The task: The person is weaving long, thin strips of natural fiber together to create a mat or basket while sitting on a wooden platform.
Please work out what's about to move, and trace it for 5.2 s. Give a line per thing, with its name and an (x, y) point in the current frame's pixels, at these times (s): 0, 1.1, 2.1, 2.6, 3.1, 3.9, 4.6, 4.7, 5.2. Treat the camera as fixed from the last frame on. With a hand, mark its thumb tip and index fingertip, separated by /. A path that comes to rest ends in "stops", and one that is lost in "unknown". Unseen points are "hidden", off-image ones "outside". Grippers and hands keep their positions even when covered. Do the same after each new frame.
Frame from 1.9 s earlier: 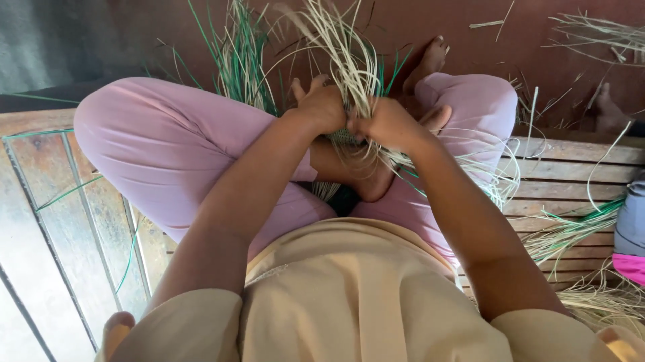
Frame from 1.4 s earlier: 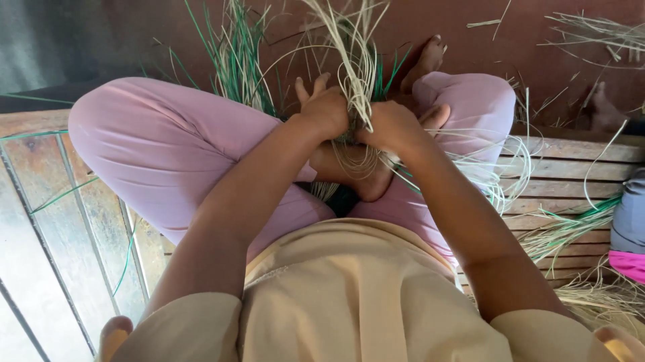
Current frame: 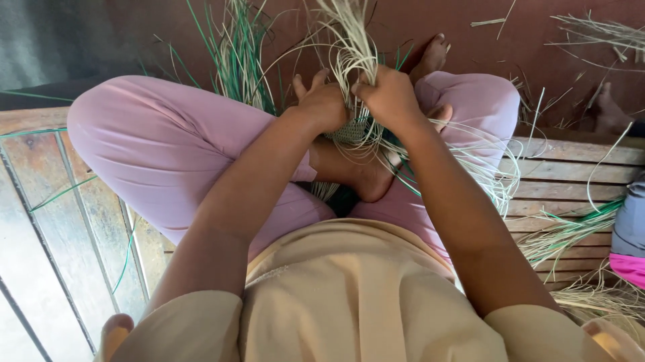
left hand: (350, 112)/(341, 101) (351, 114)/(344, 103) (358, 116)/(347, 107) (363, 106)/(344, 98) (355, 111)/(346, 105) (353, 113)/(347, 104) (358, 114)/(346, 106) (356, 113)/(347, 105) (359, 120)/(346, 119)
right hand: (359, 82)/(369, 101) (368, 100)/(367, 111) (365, 110)/(370, 106) (367, 111)/(369, 124) (368, 99)/(385, 113) (363, 131)/(377, 129) (367, 102)/(386, 114) (366, 96)/(384, 110) (367, 107)/(379, 117)

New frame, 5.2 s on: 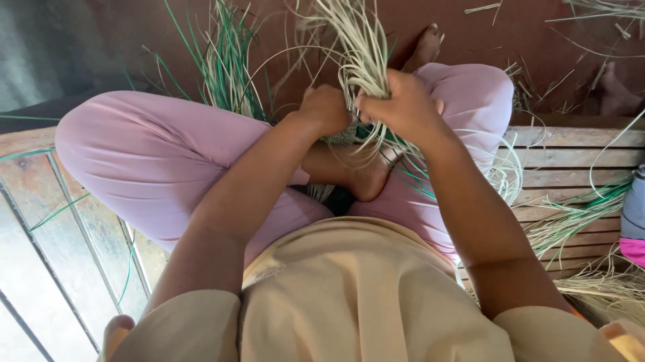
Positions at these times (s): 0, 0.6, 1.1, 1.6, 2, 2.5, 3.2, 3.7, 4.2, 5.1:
left hand: (353, 116)/(340, 117) (351, 119)/(338, 122) (349, 113)/(337, 116) (351, 114)/(341, 117) (353, 114)/(340, 120) (357, 116)/(344, 113) (354, 114)/(342, 118) (366, 118)/(348, 113) (364, 112)/(346, 111) (355, 113)/(343, 117)
right hand: (356, 104)/(370, 113) (372, 93)/(371, 105) (360, 95)/(375, 111) (356, 117)/(372, 120) (360, 114)/(371, 120) (360, 104)/(378, 109) (358, 125)/(372, 116) (368, 100)/(369, 92) (361, 93)/(391, 108) (360, 116)/(373, 123)

